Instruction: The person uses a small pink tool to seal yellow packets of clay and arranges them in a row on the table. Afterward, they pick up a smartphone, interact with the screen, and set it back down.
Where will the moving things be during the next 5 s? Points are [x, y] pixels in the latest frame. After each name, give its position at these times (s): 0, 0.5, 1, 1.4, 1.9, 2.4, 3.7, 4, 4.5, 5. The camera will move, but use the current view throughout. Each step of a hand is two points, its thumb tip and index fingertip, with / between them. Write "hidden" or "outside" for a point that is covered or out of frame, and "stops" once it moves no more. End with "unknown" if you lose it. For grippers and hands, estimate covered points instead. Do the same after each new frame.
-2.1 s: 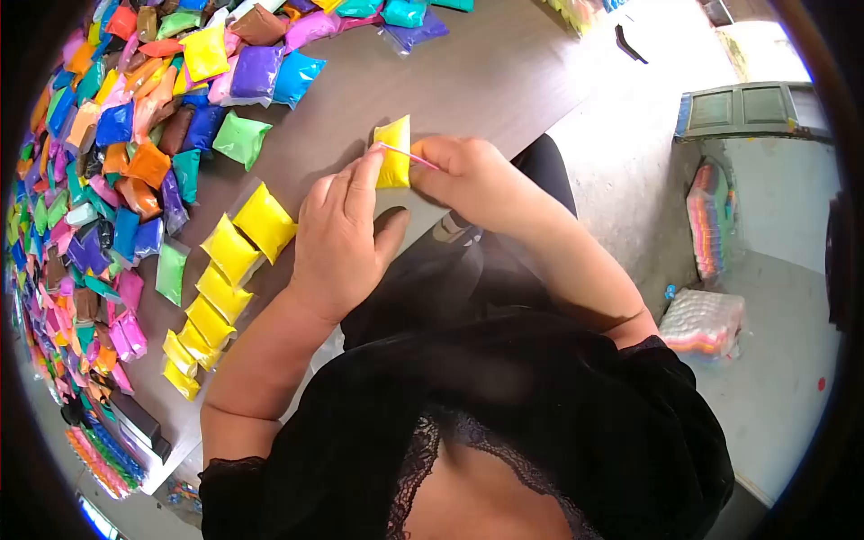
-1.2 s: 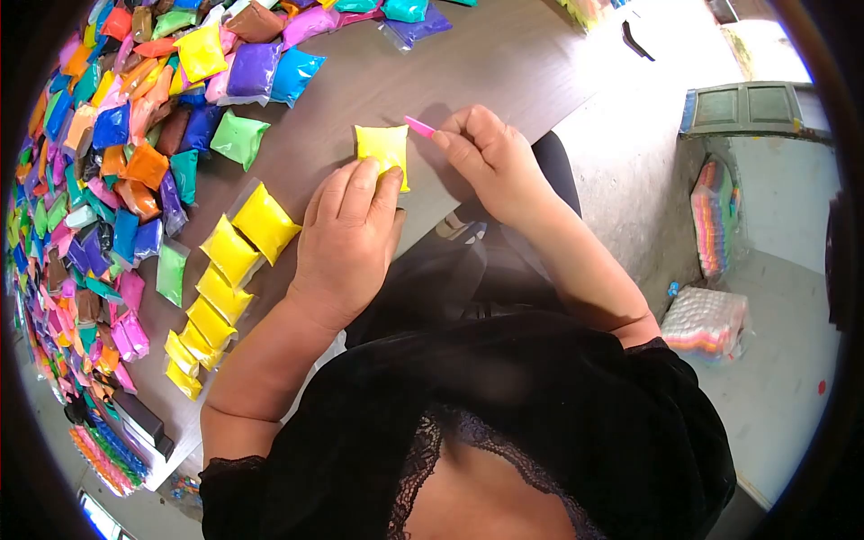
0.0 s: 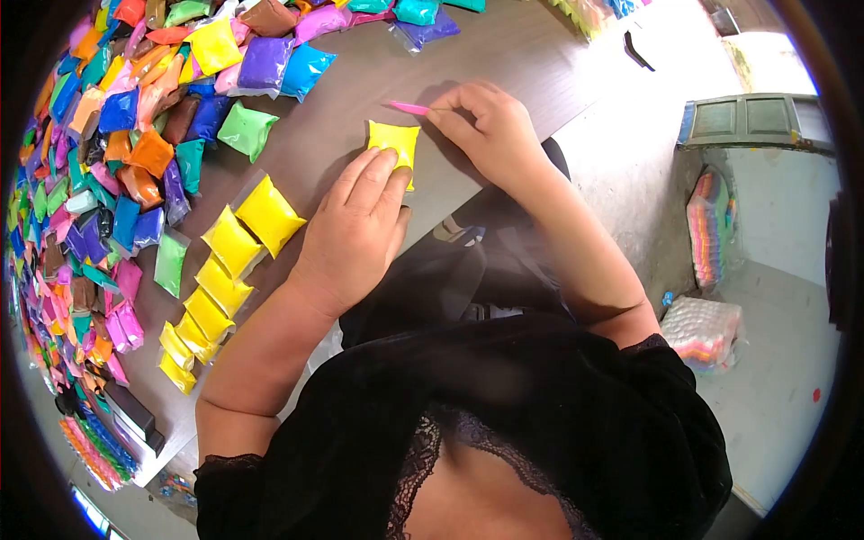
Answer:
yellow clay packet: [393, 151] [392, 146] [389, 153] [387, 149] [391, 145] [405, 156] outside outside outside outside
small pink plastic tool: [414, 109] [411, 113] [401, 122] [399, 144] [392, 181] [446, 83] outside outside outside outside
left hand: [398, 216]/[403, 173] [404, 218]/[405, 182] [411, 239]/[414, 207] [414, 240]/[411, 207] [414, 239]/[411, 207] [400, 208]/[409, 179] outside outside outside outside
right hand: [435, 117]/[440, 112] [431, 120]/[436, 118] [418, 129]/[419, 125] [420, 158]/[413, 152] [419, 183]/[405, 172] [467, 109]/[446, 96] outside outside outside outside

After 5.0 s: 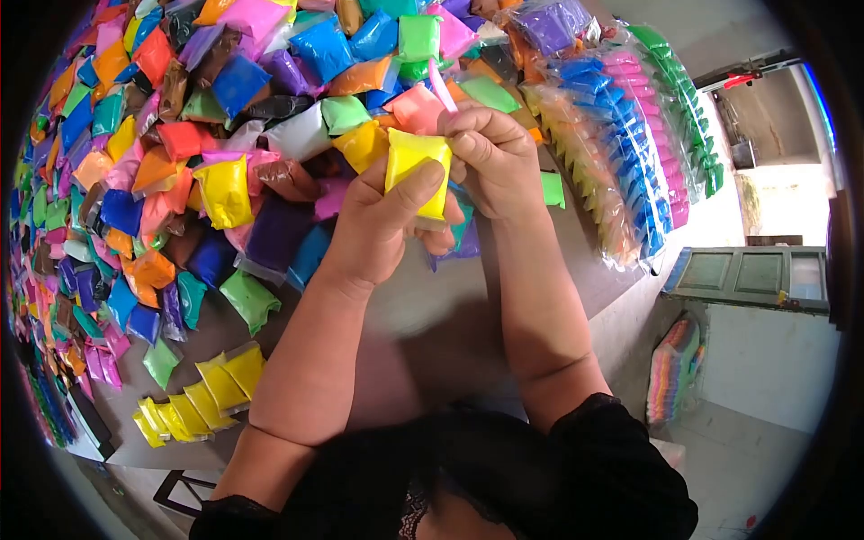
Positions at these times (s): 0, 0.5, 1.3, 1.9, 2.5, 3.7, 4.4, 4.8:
yellow clay packet: [417, 171] [411, 158] [414, 160] [431, 160] [429, 156] [434, 159] [415, 134] [431, 149]
small pink plastic tool: [444, 92] [441, 90] [441, 90] [446, 95] [449, 96] [464, 89] [454, 82] [468, 83]
left hand: [433, 172]/[447, 164] [437, 168]/[440, 149] [440, 167]/[441, 152] [456, 182]/[442, 165] [444, 173]/[437, 147] [444, 167]/[439, 151] [419, 149]/[422, 131] [441, 173]/[430, 152]
right hand: [453, 134]/[447, 129] [466, 112]/[448, 123] [454, 115]/[441, 128] [446, 144]/[439, 135] [444, 137]/[442, 136] [454, 134]/[454, 130] [481, 107]/[445, 115] [468, 115]/[459, 113]

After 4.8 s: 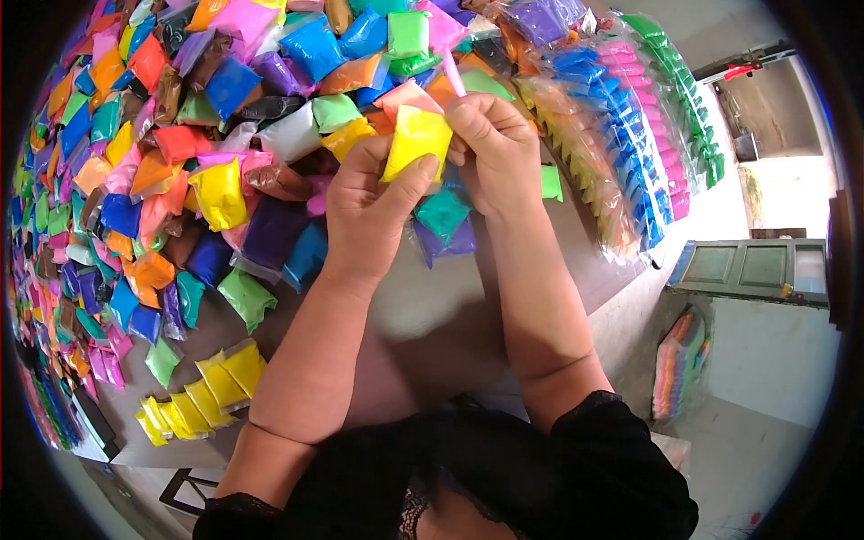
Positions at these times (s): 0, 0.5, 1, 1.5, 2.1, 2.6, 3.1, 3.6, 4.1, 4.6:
yellow clay packet: [417, 143] [410, 145] [405, 140] [401, 142] [407, 135] [415, 137] [397, 138] [402, 118] [406, 135] [400, 146]
small pink plastic tool: [455, 76] [439, 82] [445, 78] [414, 93] [422, 84] [442, 78] [409, 94] [416, 75] [417, 82] [407, 100]
left hand: [430, 167]/[418, 147] [415, 155]/[416, 129] [413, 153]/[411, 130] [377, 141]/[387, 117] [399, 151]/[397, 125] [406, 152]/[403, 126] [388, 143]/[387, 127] [388, 145]/[385, 117] [392, 151]/[388, 134] [394, 149]/[387, 138]
right hand: [455, 108]/[447, 106] [439, 124]/[432, 117] [429, 134]/[428, 119] [400, 155]/[415, 148] [414, 132]/[408, 124] [442, 114]/[426, 113] [400, 147]/[401, 134] [420, 128]/[416, 119] [413, 142]/[405, 117] [412, 157]/[405, 138]

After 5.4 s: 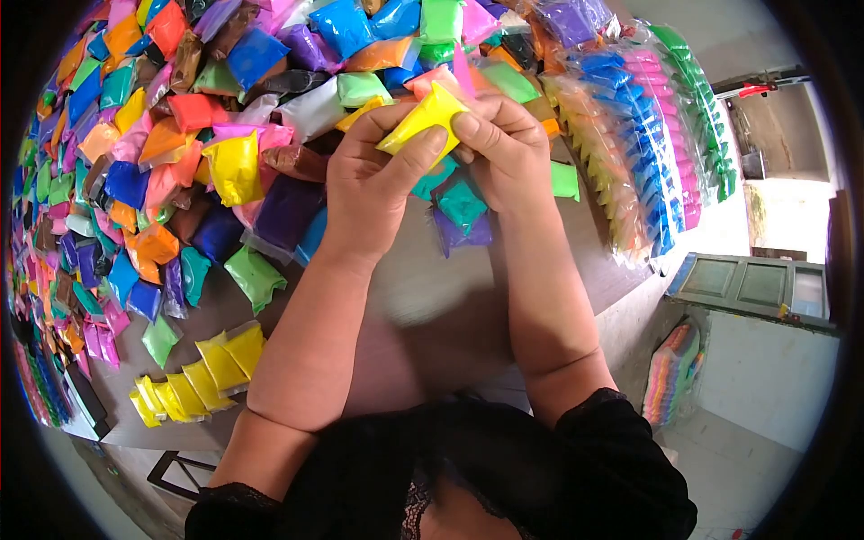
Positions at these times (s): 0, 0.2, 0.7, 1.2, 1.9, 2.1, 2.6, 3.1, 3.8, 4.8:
yellow clay packet: [425, 123] [419, 129] [430, 130] [423, 138] [525, 215] [502, 309] [436, 352] [431, 355] [429, 358] [429, 344]
small pink plastic tool: [464, 73] [453, 75] [463, 72] [449, 86] [555, 173] [536, 280] [457, 316] [461, 318] [451, 318] [452, 311]
left hand: [437, 141]/[430, 108] [440, 142]/[431, 109] [429, 129]/[427, 115] [422, 133]/[422, 112] [526, 228]/[526, 203] [501, 325]/[508, 291] [435, 374]/[441, 344] [438, 381]/[439, 353] [432, 378]/[438, 354] [429, 370]/[429, 345]
right hand: [465, 119]/[464, 116] [445, 124]/[444, 121] [456, 115]/[449, 115] [449, 133]/[446, 124] [542, 225]/[531, 211] [513, 317]/[508, 306] [442, 354]/[439, 339] [455, 359]/[448, 347] [439, 359]/[438, 355] [442, 351]/[439, 342]

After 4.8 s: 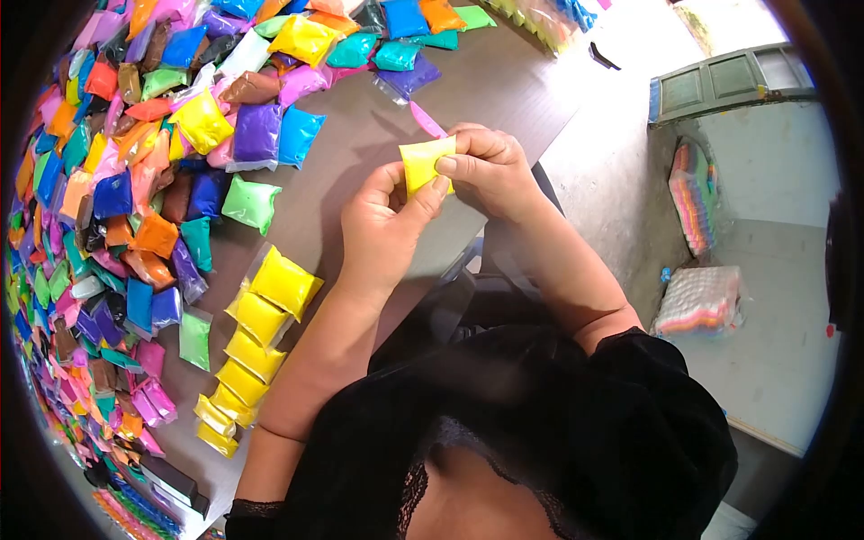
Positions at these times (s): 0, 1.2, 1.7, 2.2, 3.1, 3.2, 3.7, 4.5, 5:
yellow clay packet: [428, 165] [405, 156] [399, 172] [403, 180] [405, 176] [404, 178] [388, 157] [416, 165] [428, 172]
small pink plastic tool: [429, 123] [403, 123] [412, 146] [414, 147] [429, 129] [429, 132] [418, 137] [430, 115] [432, 121]
left hand: [439, 183]/[430, 171] [401, 166]/[401, 148] [407, 167]/[409, 151] [400, 172]/[401, 152] [392, 164]/[399, 145] [385, 161]/[395, 146] [397, 167]/[393, 144] [415, 173]/[403, 150] [411, 166]/[416, 168]
right hand: [442, 164]/[436, 161] [426, 180]/[428, 175] [423, 195]/[426, 186] [428, 199]/[431, 190] [437, 176]/[437, 171] [435, 179]/[436, 176] [427, 179]/[428, 176] [440, 168]/[433, 162] [441, 166]/[442, 169]

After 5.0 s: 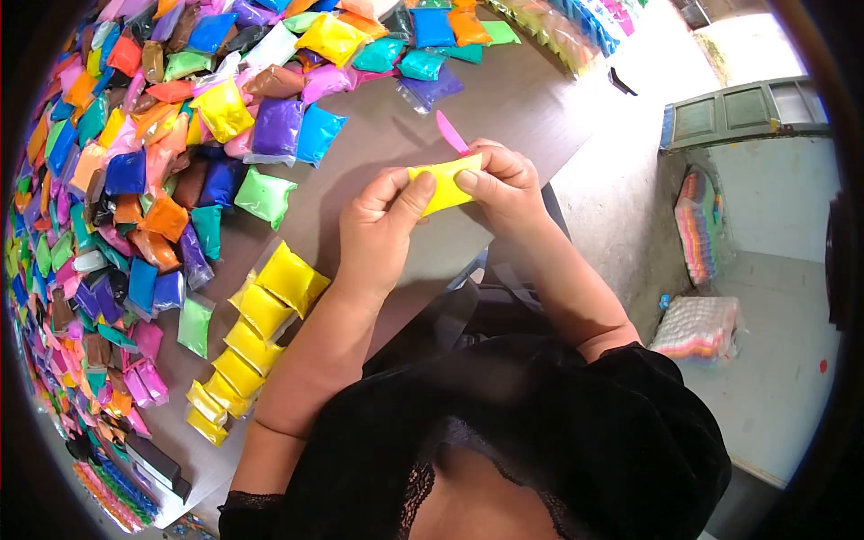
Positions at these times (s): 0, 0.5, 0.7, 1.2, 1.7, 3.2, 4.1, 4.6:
yellow clay packet: [444, 184] [437, 173] [438, 174] [435, 173] [442, 173] [443, 182] [425, 175] [442, 181]
left hand: [428, 177]/[433, 179] [438, 186]/[429, 168] [440, 190]/[431, 169] [419, 191]/[423, 169] [432, 184]/[430, 163] [443, 192]/[437, 173] [436, 186]/[425, 161] [441, 189]/[436, 175]
right hand: [457, 178]/[457, 182] [448, 192]/[443, 176] [449, 188]/[445, 176] [462, 161]/[446, 173] [454, 170]/[448, 173] [456, 180]/[454, 176] stops

